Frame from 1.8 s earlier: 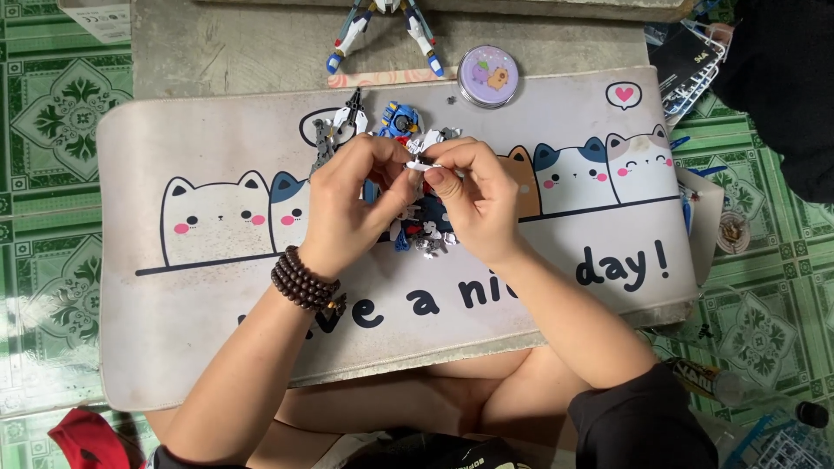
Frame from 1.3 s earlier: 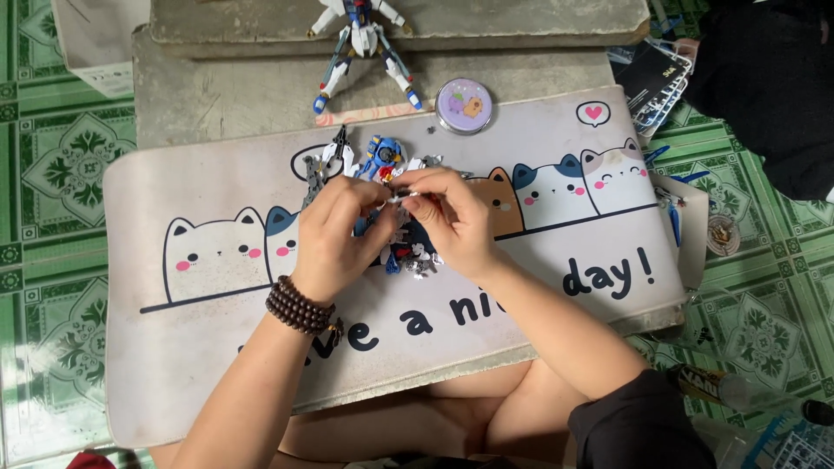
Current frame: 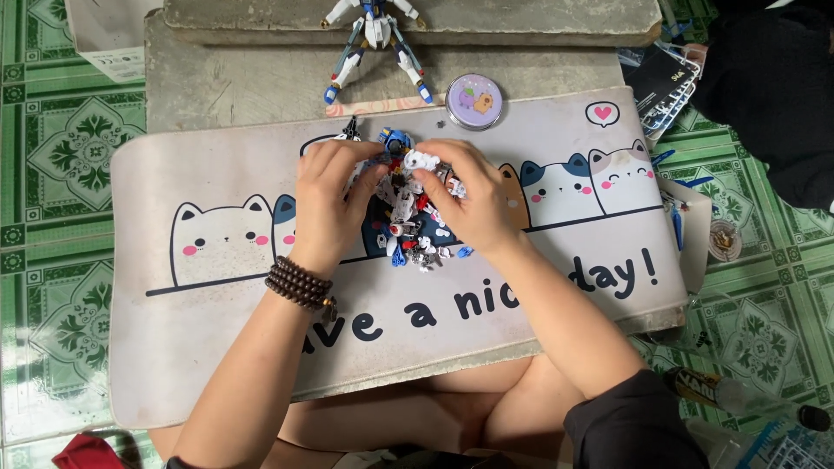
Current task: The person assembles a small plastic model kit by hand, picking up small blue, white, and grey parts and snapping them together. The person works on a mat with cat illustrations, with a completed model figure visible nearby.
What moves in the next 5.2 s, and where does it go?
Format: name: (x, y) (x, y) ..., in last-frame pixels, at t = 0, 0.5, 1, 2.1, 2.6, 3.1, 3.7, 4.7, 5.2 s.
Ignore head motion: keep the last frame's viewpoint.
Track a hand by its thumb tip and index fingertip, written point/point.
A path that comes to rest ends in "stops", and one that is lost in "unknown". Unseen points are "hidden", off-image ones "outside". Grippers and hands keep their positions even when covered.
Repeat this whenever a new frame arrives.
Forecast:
small white and red model piece: hidden hidden hidden hidden hidden (386, 163) (401, 174) (401, 177) hidden
left hand: (383, 160)/(385, 144) (379, 184)/(384, 171) (376, 166)/(376, 171) (380, 190)/(394, 187) (366, 170)/(387, 154) (381, 179)/(390, 148) (401, 184)/(402, 162) (401, 183)/(411, 163) (367, 161)/(362, 160)
right hand: (422, 167)/(420, 145) (417, 164)/(410, 146) (406, 176)/(396, 157) (406, 210)/(401, 207) (392, 203)/(388, 197) (403, 190)/(398, 182) (411, 181)/(417, 165) (419, 177)/(410, 173) (437, 140)/(429, 137)

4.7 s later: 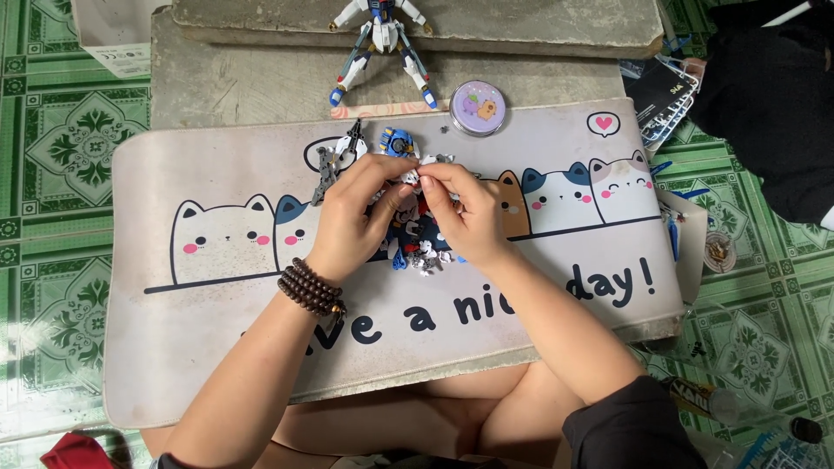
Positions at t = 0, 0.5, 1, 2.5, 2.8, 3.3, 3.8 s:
black, white and grey model assembly: (339, 154) (339, 154) (339, 154) (344, 164) (361, 173) (359, 168) (346, 171)
left hand: (409, 183)/(419, 164) (376, 161)/(370, 160) (397, 184)/(402, 137) (349, 169)/(351, 140) (362, 166)/(376, 146) (386, 171)/(403, 175) (387, 164)/(386, 190)
right hand: (426, 178)/(418, 174) (445, 143)/(436, 139) (425, 161)/(421, 136) (466, 137)/(446, 133) (457, 138)/(447, 117) (411, 174)/(414, 173) (398, 182)/(415, 177)

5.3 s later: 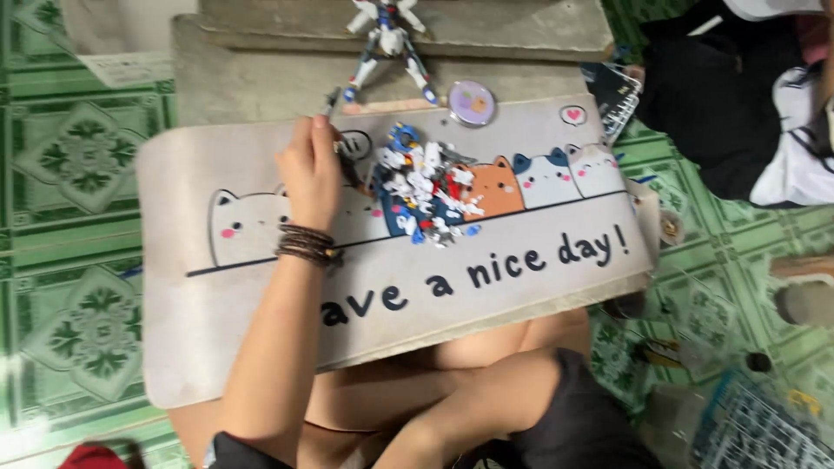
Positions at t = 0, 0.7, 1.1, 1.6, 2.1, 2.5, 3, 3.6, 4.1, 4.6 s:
blue and yellow model torso: (401, 138) (401, 138) (401, 138) (401, 138) (401, 138) (401, 138) (401, 138) (450, 158) (450, 166) (439, 169)
black, white and grey model assembly: (332, 125) (378, 143) (390, 140) stops
left hand: (319, 121)/(337, 142) (362, 122)/(356, 160) (389, 147)/(397, 148) (431, 175)/(429, 181) (440, 175)/(441, 161) (425, 166)/(434, 131) (419, 160)/(431, 159) (482, 159)/(494, 156) (471, 174)/(475, 151) (460, 168)/(450, 142)

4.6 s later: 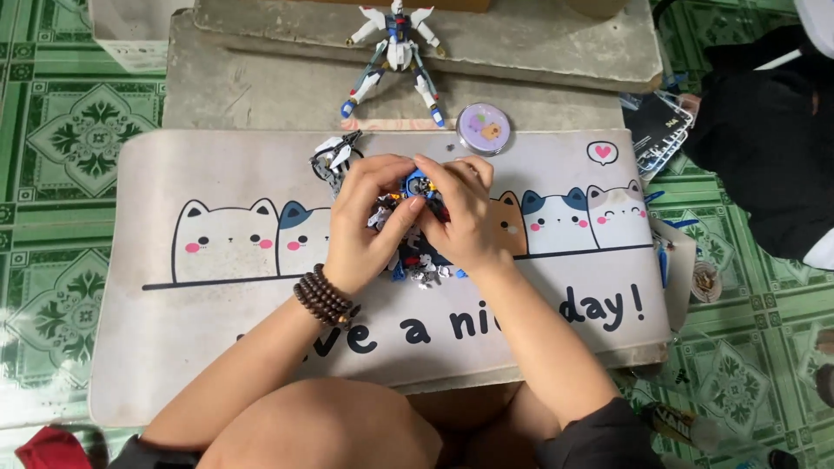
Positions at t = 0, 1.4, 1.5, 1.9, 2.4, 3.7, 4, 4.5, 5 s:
blue and yellow model torso: (418, 188) (427, 197) (430, 200) (428, 207) (421, 196) (417, 191) (418, 195) (426, 214) (422, 217)
left hand: (419, 196)/(410, 163) (406, 200)/(415, 163) (408, 198)/(416, 163) (411, 202)/(420, 169) (413, 198)/(415, 158) (406, 193)/(402, 154) (409, 200)/(406, 165) (418, 207)/(425, 188) (416, 212)/(415, 190)
right hand: (406, 193)/(417, 153) (421, 210)/(422, 157) (418, 211)/(421, 161) (425, 210)/(423, 165) (424, 200)/(424, 166) (421, 205)/(430, 166) (434, 199)/(425, 174) (436, 201)/(419, 175) (450, 205)/(426, 182)

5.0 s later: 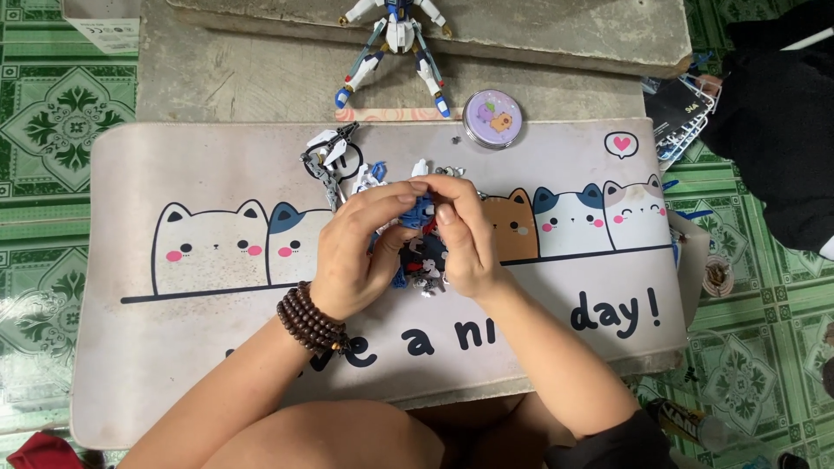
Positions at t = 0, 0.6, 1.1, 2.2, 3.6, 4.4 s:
blue and yellow model torso: (417, 211) (418, 206) (419, 203) (412, 192) (414, 198) (416, 198)
left hand: (413, 218)/(413, 197) (422, 217)/(435, 202) (410, 205)/(422, 184) (399, 197)/(402, 161) (413, 210)/(417, 179) (411, 210)/(417, 181)
right hand: (451, 208)/(423, 181) (440, 207)/(416, 182) (441, 195)/(415, 169) (476, 198)/(468, 195) (425, 206)/(432, 197) (429, 201)/(431, 190)

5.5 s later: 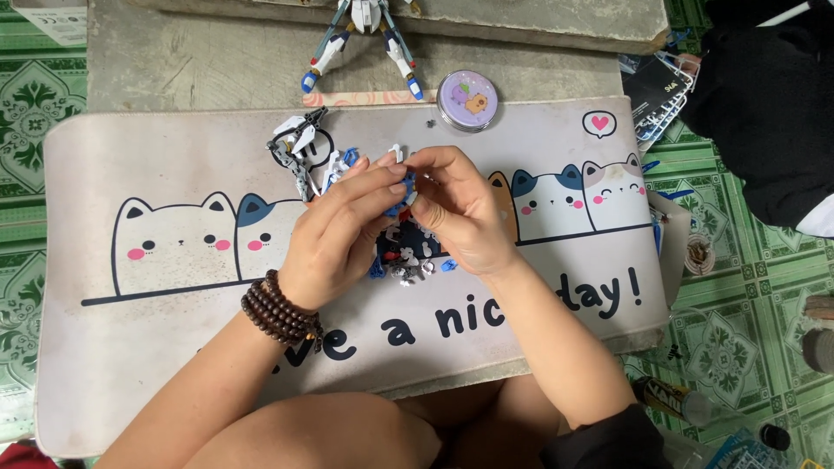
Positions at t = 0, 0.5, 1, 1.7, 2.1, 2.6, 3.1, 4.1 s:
left hand: (394, 206)/(406, 186) (396, 205)/(413, 190) (394, 205)/(396, 176) (384, 203)/(386, 171) (391, 200)/(388, 166) (392, 200)/(395, 164) (391, 203)/(395, 169) (398, 207)/(394, 181)
right hand: (413, 204)/(413, 167) (414, 199)/(416, 171) (426, 193)/(409, 168) (411, 200)/(403, 171) (406, 201)/(397, 164) (404, 203)/(397, 166) (406, 206)/(399, 171) (406, 211)/(396, 175)

